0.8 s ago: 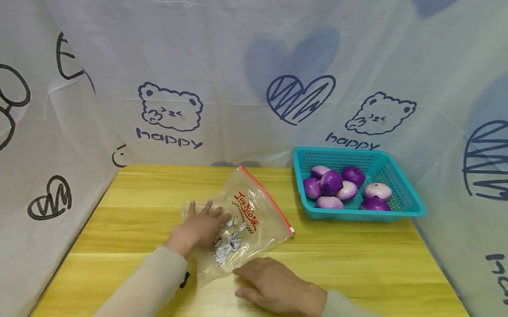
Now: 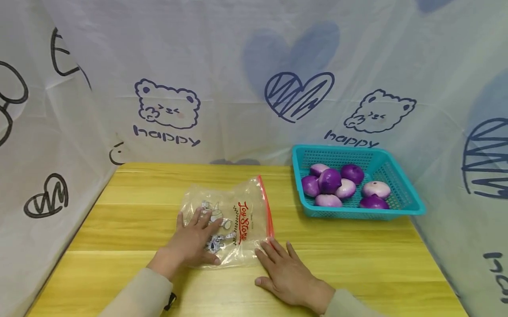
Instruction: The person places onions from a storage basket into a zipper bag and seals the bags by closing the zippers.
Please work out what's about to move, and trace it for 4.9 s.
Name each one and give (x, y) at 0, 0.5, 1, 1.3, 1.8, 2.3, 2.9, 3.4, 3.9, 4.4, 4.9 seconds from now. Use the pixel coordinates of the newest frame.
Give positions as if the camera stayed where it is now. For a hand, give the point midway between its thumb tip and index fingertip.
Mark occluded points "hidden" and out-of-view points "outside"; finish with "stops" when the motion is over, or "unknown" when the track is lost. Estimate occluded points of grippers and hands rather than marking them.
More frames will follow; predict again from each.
clear zipper bag with red seal: (226, 224) (221, 226) (219, 225) (218, 225) (214, 223) (222, 224) (239, 229) (235, 230) stops
left hand: (221, 235) (221, 223) (263, 213) (262, 214) (253, 207) (244, 203) (236, 205) (245, 205) stops
right hand: (254, 258) (267, 245) (280, 235) (280, 235) (276, 229) (267, 205) (272, 203) stops

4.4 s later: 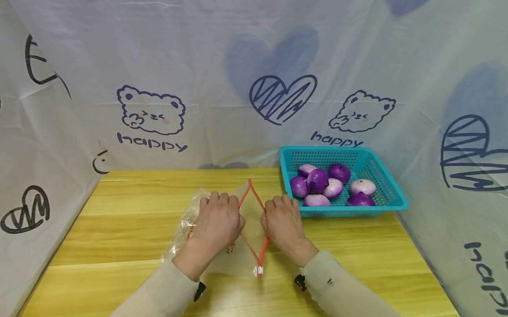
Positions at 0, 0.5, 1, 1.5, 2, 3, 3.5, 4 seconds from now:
right hand: (267, 209) (264, 207) (268, 208) (265, 210) (279, 196) (313, 178) stops

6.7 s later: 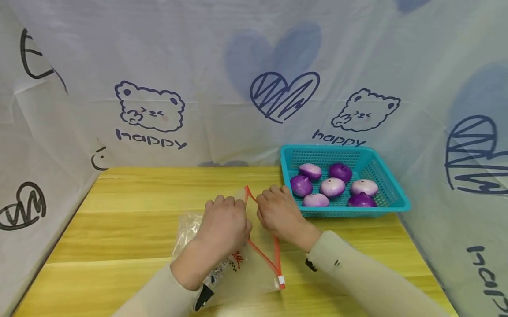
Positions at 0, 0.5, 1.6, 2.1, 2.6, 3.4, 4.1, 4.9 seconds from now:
clear zipper bag with red seal: (230, 247) (226, 246) (221, 243) stops
pale purple onion: (333, 187) (333, 187) (333, 187) (333, 187) (333, 187) (330, 188) (334, 188) (331, 177)
left hand: (238, 215) (233, 207) (230, 209) (231, 210) stops
right hand: (261, 203) (260, 205) (298, 175) (323, 174) (330, 180) (328, 180) (335, 184) (331, 178)

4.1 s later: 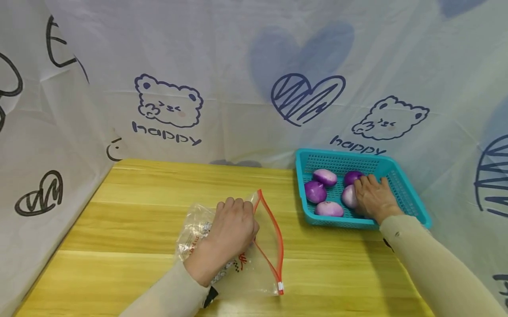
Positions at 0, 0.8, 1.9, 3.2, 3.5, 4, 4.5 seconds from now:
clear zipper bag with red seal: (232, 248) (231, 248) (229, 244) (234, 234) (235, 231) (249, 230) (245, 225)
dark purple onion: (253, 239) (253, 239) (253, 239) (253, 239) (253, 239) (258, 211) (245, 216)
pale purple onion: (351, 196) (348, 185) (338, 168) (259, 242) (248, 237) (265, 234) (241, 241)
left hand: (246, 217) (246, 217) (243, 212) (245, 199) (241, 196) (243, 201) (229, 190)
right hand: (351, 192) (346, 185) (337, 171) (260, 225) (275, 212) (279, 210) (282, 208)

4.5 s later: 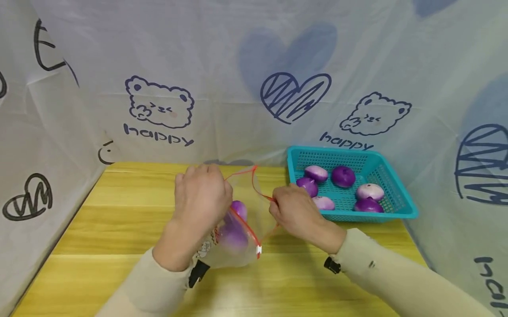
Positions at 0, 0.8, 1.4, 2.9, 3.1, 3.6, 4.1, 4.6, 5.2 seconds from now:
clear zipper bag with red seal: (238, 220) (241, 229) (240, 230) (236, 231) stops
dark purple onion: (237, 211) hidden hidden (246, 224) stops
pale purple onion: (234, 236) (238, 248) stops
pale purple onion: (323, 203) (323, 203) (323, 203) (332, 197) (334, 195) (335, 194) (338, 191) (339, 190) (337, 181)
left hand: (221, 186) (236, 195) (237, 198) (235, 202) stops
right hand: (274, 203) (275, 213) (275, 209) (328, 189) (334, 187) (333, 184) (337, 186) (338, 188) (334, 181)

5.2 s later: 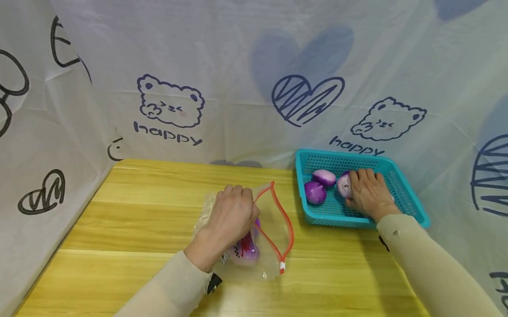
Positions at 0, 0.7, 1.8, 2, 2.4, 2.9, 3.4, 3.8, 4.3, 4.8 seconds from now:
clear zipper bag with red seal: (244, 234) (244, 233) (245, 231) (246, 230) (243, 220) (249, 220) (249, 216) (255, 219) (255, 218) (248, 224)
pale purple onion: (246, 252) (246, 252) (246, 252) (246, 252) (252, 241) (240, 245) (238, 247) (240, 249) (240, 250) (228, 258)
pale purple onion: (346, 186) (336, 178) (270, 203) (267, 201) (264, 202) (259, 202) (248, 205) (258, 223) (257, 224) (243, 244)
left hand: (246, 205) (246, 202) (251, 197) (255, 198) (259, 196) (244, 188) (225, 179) (240, 180) (245, 186) (241, 189)
right hand: (343, 186) (334, 177) (270, 202) (266, 201) (270, 195) (287, 204) (291, 201) (286, 207) (290, 201) (283, 206)

